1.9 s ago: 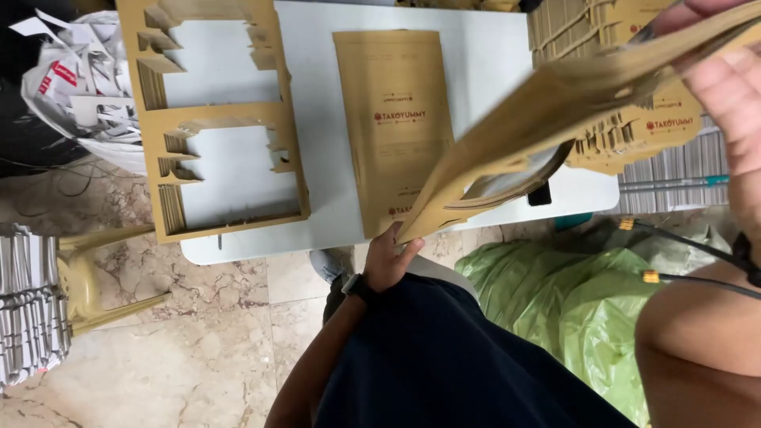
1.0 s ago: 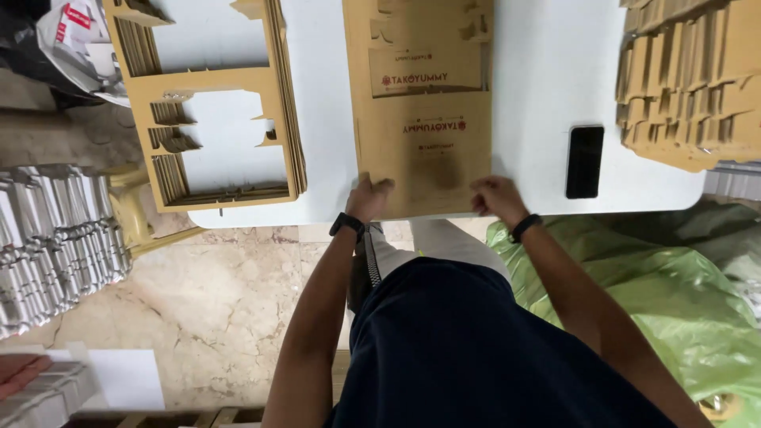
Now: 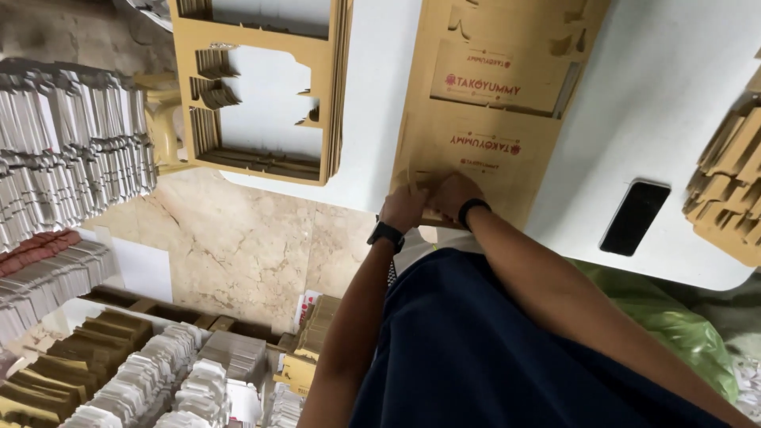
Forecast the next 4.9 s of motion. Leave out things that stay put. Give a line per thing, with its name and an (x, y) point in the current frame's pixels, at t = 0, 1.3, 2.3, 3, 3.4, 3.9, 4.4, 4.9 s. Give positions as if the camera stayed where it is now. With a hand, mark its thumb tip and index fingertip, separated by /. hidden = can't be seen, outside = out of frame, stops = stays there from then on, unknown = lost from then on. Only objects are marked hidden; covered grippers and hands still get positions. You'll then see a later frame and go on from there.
bunch of brown die-cut cardboard sheet frames: (491, 107) (500, 113) (501, 114) (474, 121) (476, 121) (481, 122) (491, 128) (479, 116)
left hand: (418, 217)/(415, 201) (420, 213)/(439, 213) (417, 214)/(432, 212) (385, 207)/(396, 211) (433, 233)/(431, 226) (452, 246)/(452, 233) (471, 247)/(479, 235) (481, 235)/(517, 187)
right hand: (432, 205)/(437, 213) (461, 215)/(480, 225) (485, 186)/(489, 194) (494, 250)/(490, 254) (479, 249)/(471, 248) (479, 247)/(472, 245) (502, 240)/(480, 238) (487, 230)/(463, 238)

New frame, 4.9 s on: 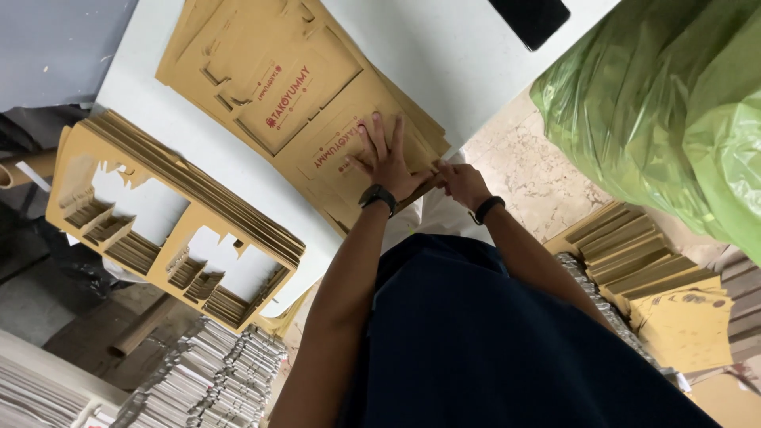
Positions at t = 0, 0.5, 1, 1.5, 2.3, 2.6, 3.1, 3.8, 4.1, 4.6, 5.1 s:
bunch of brown die-cut cardboard sheet frames: (316, 117) (316, 121) (320, 121) (312, 127) (324, 121) (331, 118) (330, 124) (313, 130) (333, 119) (310, 128) (312, 124)
left hand: (432, 174)/(400, 117) (411, 169)/(396, 118) (325, 189)/(298, 186) (297, 178)/(306, 178) (302, 167)/(309, 184) (310, 158)/(310, 177) (305, 181)/(297, 182) (320, 201)/(318, 199) (338, 198)/(329, 196) (339, 211)/(333, 211) (328, 200)/(320, 202)
right hand: (440, 161)/(437, 185) (433, 167)/(435, 191) (432, 163)/(446, 162) (381, 169)/(390, 169) (326, 170)/(339, 180) (347, 166)/(352, 176) (338, 170)/(355, 176) (302, 205)/(314, 211) (356, 179)/(359, 179) (336, 215)/(342, 215) (334, 207)/(340, 211)

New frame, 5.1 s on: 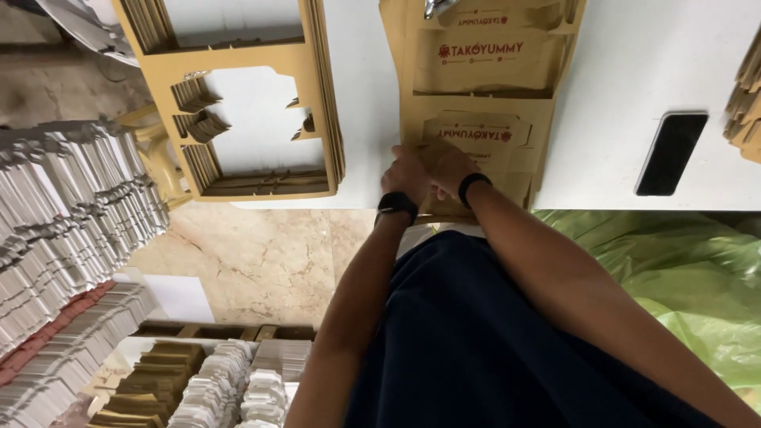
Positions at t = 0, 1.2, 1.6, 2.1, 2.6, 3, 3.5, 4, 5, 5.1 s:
left hand: (420, 169)/(406, 161) (434, 161)/(428, 155) (440, 154)/(417, 130) (402, 158)/(386, 144) (411, 158)/(373, 132) (517, 146)/(444, 112) (513, 140)/(443, 106) (502, 147)/(440, 106) (513, 137)/(453, 101) (515, 144)/(463, 103)
right hand: (423, 180)/(430, 190) (433, 165)/(428, 164) (436, 177)/(437, 195) (509, 167)/(529, 147) (520, 151)/(522, 147) (516, 150)/(523, 157) (503, 132)/(515, 139) (498, 143)/(528, 160) (522, 161)/(531, 149) (520, 159)/(530, 149)

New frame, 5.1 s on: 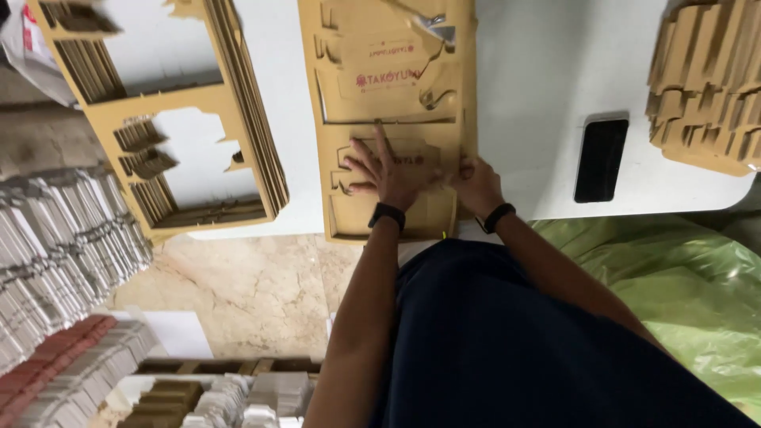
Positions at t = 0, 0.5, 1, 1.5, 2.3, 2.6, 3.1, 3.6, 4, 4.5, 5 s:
left hand: (427, 159)/(372, 124) (442, 173)/(373, 130) (420, 168)/(372, 132) (439, 173)/(376, 133) (423, 168)/(377, 130) (411, 171)/(375, 126) (431, 173)/(378, 129) (433, 198)/(408, 141) (433, 201)/(407, 139) (418, 200)/(404, 139) (406, 197)/(404, 139)
right hand: (443, 173)/(457, 163) (441, 190)/(454, 182) (442, 193)/(445, 192) (437, 198)/(454, 203) (439, 194)/(451, 202) (438, 195)/(451, 204) (440, 193)/(456, 208) (432, 198)/(442, 206) (440, 187)/(438, 203) (437, 222)/(451, 203) (435, 214)/(447, 218)

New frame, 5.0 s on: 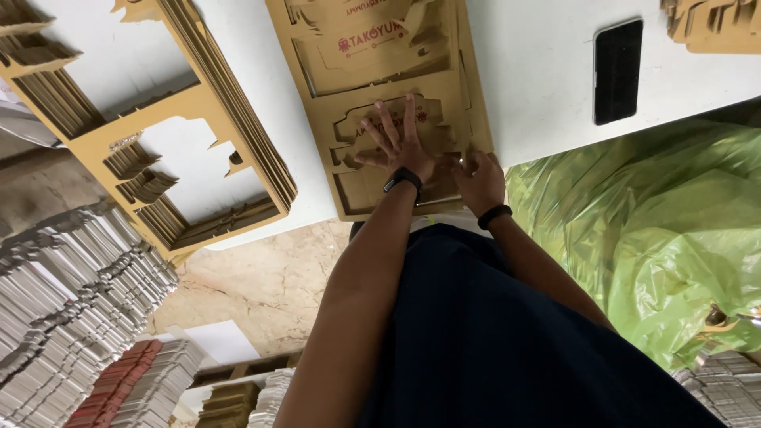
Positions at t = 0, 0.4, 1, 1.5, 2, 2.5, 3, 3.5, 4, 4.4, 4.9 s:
bunch of brown die-cut cardboard sheet frames: (383, 90) (384, 90) (385, 89) (385, 89) (387, 88) (387, 87) (384, 86) (388, 83) stops
left hand: (420, 157)/(407, 96) (424, 161)/(409, 97) (455, 156)/(409, 96) (446, 156)/(409, 94) (454, 160)/(411, 92) (437, 156)/(411, 93) (434, 149)/(405, 95) (438, 131)/(406, 95) (437, 130)/(405, 94) (436, 133)/(406, 94) (367, 114)/(334, 58)
right hand: (454, 168)/(468, 170) (466, 175)/(475, 166) (458, 153)/(468, 148) (458, 132)/(449, 153) (459, 131)/(469, 139) (449, 111)/(471, 107) (437, 110)/(433, 125) (451, 97)/(442, 117) (445, 100)/(447, 114) (456, 89)/(460, 108) (452, 102)/(453, 119)

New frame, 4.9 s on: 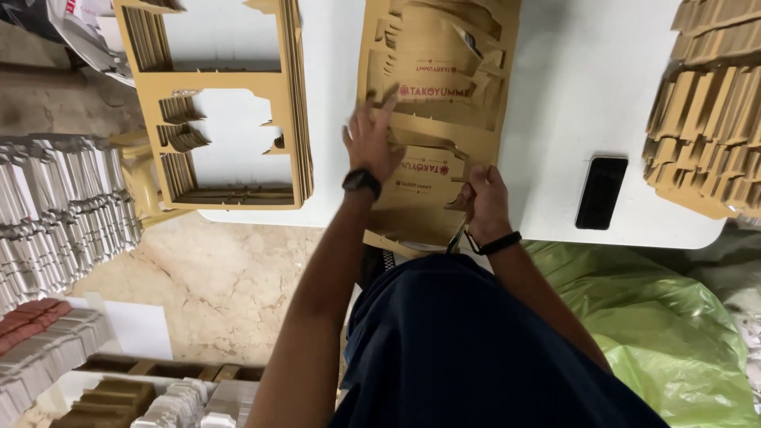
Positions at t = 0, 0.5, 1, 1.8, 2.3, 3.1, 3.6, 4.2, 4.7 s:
bunch of brown die-cut cardboard sheet frames: (434, 128) (419, 134) (409, 143) (427, 229) outside (190, 334) (125, 226) (70, 58) (226, 86)
left hand: (402, 149)/(395, 96) (388, 150)/(367, 115) (363, 148)/(357, 102) (344, 261)/(344, 238) outside (134, 367)/(108, 342) (67, 259)/outside outside (187, 111)/(177, 77)
right hand: (478, 163)/(474, 176) (472, 170)/(467, 180) (485, 168)/(478, 176) (531, 255)/(518, 258) (462, 350)/(484, 296) (266, 330)/(266, 301) (232, 234)/(218, 188) (192, 97)/(175, 13) (269, 112)/(275, 75)

